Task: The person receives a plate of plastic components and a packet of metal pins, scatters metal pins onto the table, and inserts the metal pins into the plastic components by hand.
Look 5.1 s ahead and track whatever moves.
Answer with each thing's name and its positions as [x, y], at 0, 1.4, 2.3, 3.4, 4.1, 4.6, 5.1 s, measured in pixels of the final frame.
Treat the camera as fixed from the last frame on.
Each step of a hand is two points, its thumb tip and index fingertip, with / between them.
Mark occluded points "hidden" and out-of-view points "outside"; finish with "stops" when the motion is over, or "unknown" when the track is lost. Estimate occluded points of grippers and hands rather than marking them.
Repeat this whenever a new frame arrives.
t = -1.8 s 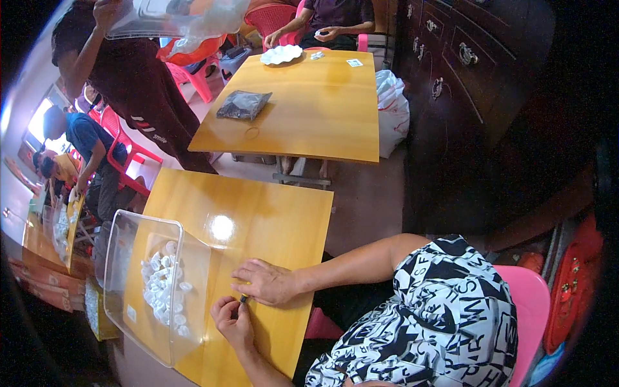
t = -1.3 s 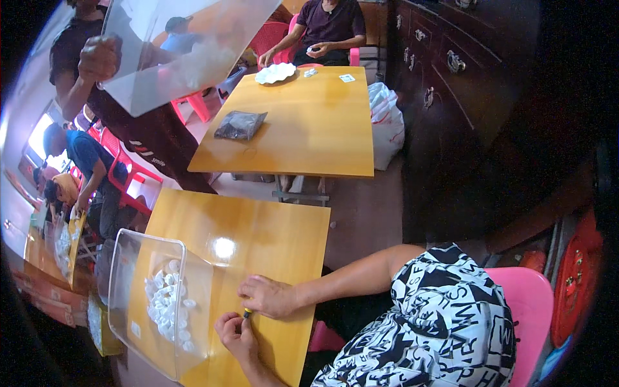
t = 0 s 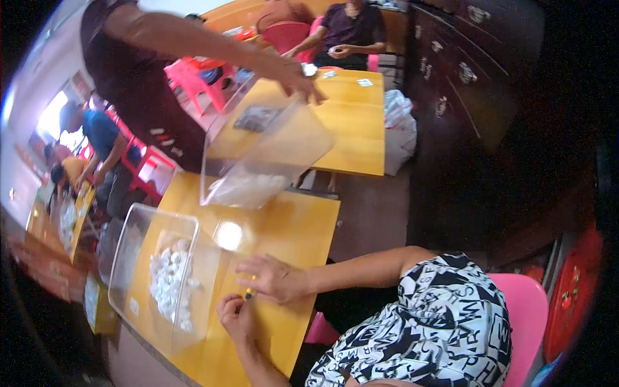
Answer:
clear plastic bin of white components: [263, 150] [268, 164] [256, 160] [295, 169] [301, 155] stops
right hand: [258, 297]/[241, 282] [223, 127]/[232, 110] [267, 195]/[277, 185] [325, 196]/[327, 185] [326, 196]/[331, 187] [326, 195]/[327, 190] [324, 195]/[326, 192]

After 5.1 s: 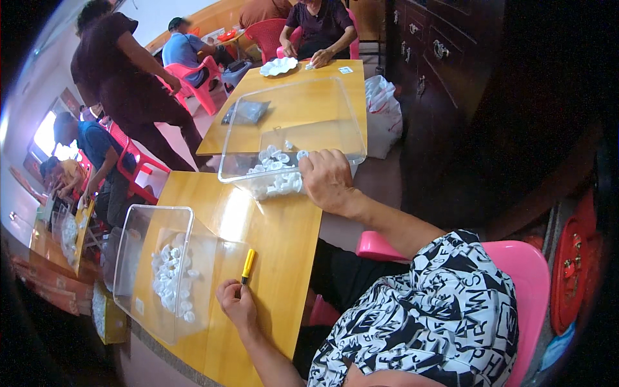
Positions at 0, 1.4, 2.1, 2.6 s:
clear plastic bin of white components: [290, 140] [289, 155] stops
right hand: [310, 174]/[311, 171] [334, 175]/[328, 143] [336, 170]/[336, 151] [338, 167]/[336, 145]

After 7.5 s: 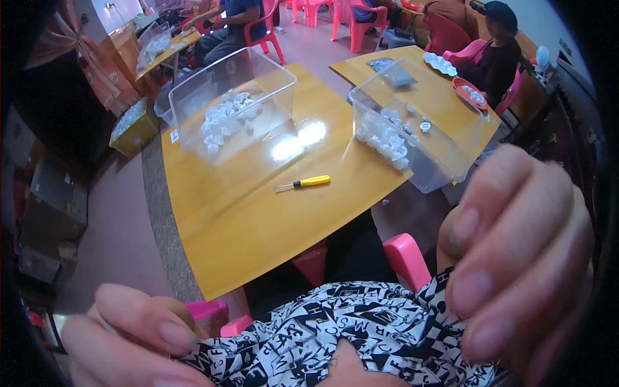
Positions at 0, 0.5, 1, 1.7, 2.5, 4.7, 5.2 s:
clear plastic bin of white components: [418, 126] [418, 126] [418, 126] [399, 112] [353, 70] stops
left hand: outside [294, 277]/[298, 255] [299, 199]/[299, 183] [304, 193]/[301, 189] [304, 197]/[301, 189] [296, 191]/[292, 178] [298, 192]/[294, 180]

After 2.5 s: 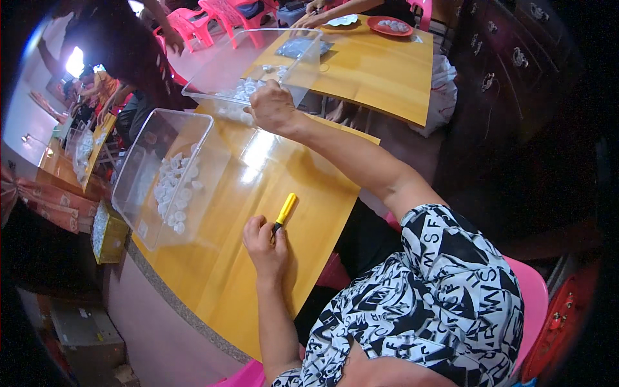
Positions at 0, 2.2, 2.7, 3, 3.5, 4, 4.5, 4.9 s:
left hand: [281, 232]/[274, 228] [270, 231]/[259, 222] stops
right hand: [249, 113]/[260, 107] [312, 178]/[312, 165] [314, 178]/[311, 162] [314, 177]/[311, 162] [314, 176]/[315, 163] [314, 177]/[312, 161] [314, 177]/[309, 160] [321, 173]/[313, 155]

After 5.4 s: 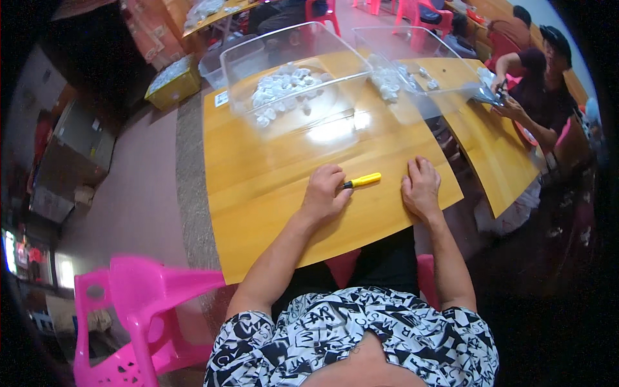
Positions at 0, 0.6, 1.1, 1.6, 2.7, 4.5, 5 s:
yellow-handled screwdriver: [350, 184] [344, 184] [343, 183] [342, 183] [351, 184] [297, 161] [298, 160]
left hand: [348, 193]/[344, 182] [340, 192]/[338, 180] [336, 191]/[336, 178] [337, 190]/[336, 178] [347, 191]/[344, 178] [293, 168]/[292, 162] [293, 169]/[291, 160]

